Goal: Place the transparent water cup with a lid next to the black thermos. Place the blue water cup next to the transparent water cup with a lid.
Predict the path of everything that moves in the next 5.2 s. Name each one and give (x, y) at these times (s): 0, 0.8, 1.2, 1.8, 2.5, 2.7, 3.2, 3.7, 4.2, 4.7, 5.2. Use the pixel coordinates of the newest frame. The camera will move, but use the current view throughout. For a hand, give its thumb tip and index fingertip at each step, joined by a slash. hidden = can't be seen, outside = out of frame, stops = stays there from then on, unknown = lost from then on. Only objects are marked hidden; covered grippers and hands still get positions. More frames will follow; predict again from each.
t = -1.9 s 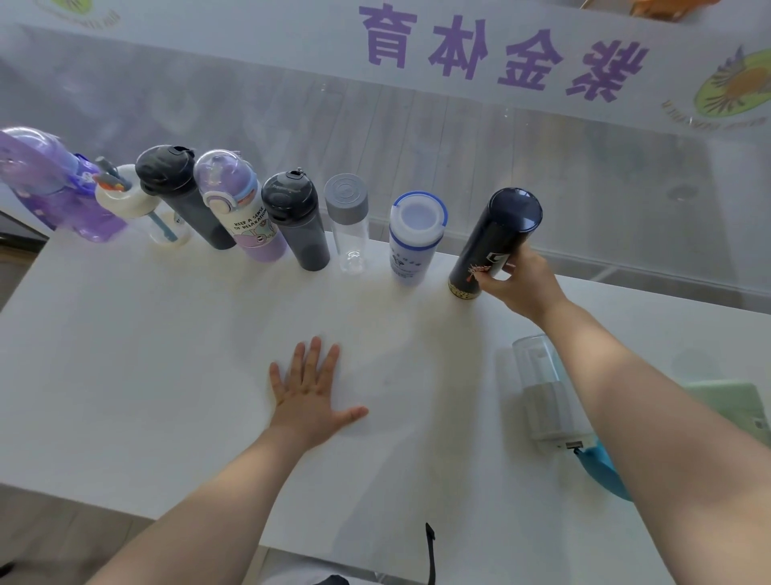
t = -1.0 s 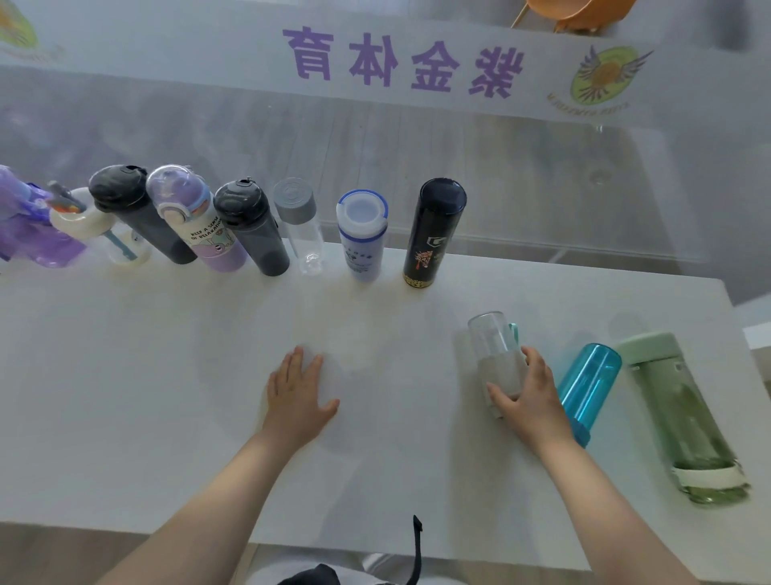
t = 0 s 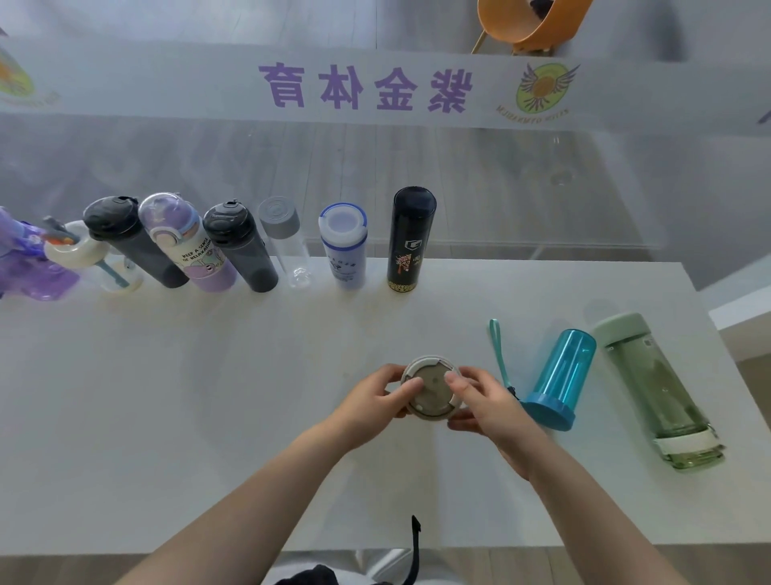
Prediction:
transparent cup with beige lid: (430, 387) (441, 360) (463, 312) (455, 250) stops
blue water cup with strap: (561, 379) (561, 379) (561, 379) (561, 379) (561, 379) (561, 379) (561, 379) (566, 375) (557, 368) (574, 350) (527, 278)
left hand: (420, 379)/(418, 373) (407, 373)/(397, 357) (356, 424)/(334, 350) (355, 426)/(334, 351) (356, 425)/(333, 353) (354, 411)/(333, 354) (393, 396)/(378, 366) (422, 395)/(406, 366) stops
right hand: (447, 374)/(452, 369) (419, 379)/(460, 328) (445, 328)/(483, 282) (439, 258)/(472, 219) (438, 265)/(489, 225) (451, 308)/(490, 274) (568, 383)/(560, 351) (596, 406)/(547, 366) (549, 395)/(553, 347) (553, 371)/(567, 343) (508, 298)/(530, 270)

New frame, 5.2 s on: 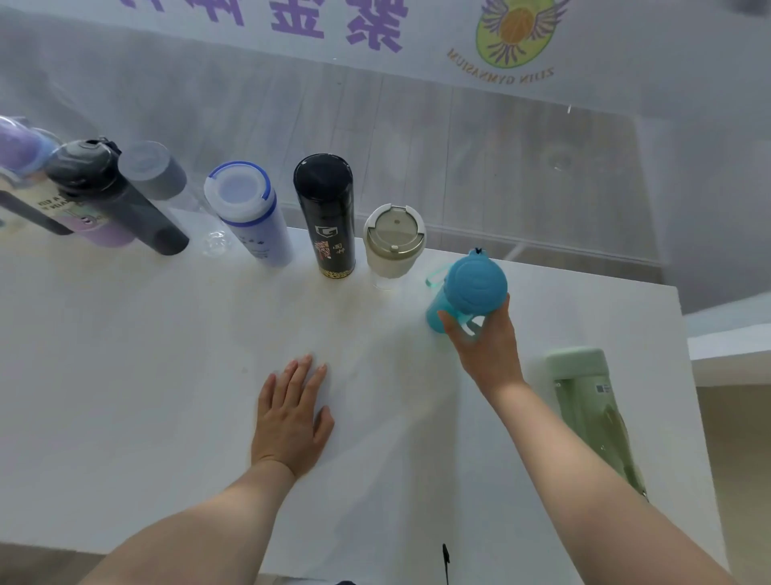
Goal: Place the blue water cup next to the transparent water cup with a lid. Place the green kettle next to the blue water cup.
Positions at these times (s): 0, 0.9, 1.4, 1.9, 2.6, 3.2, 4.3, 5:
blue water cup with strap: (466, 294) (464, 243) (458, 246) stops
green translucent bottle: (598, 422) (598, 422) (598, 422) (598, 422) (595, 441) (622, 415) (570, 345) (565, 255)
left hand: (322, 408)/(318, 370) (321, 410)/(319, 370) (321, 409)/(318, 372) (437, 426)/(435, 380) (583, 460)/(641, 442) (614, 452)/(614, 377) (405, 422)/(394, 347) (402, 419)/(394, 347)
right hand: (441, 313)/(476, 282) (436, 261)/(475, 240) (498, 374)/(523, 337) (640, 525)/(673, 502) (618, 528)/(655, 509) (675, 483)/(756, 447) (538, 376)/(587, 351) (533, 282)/(580, 263)

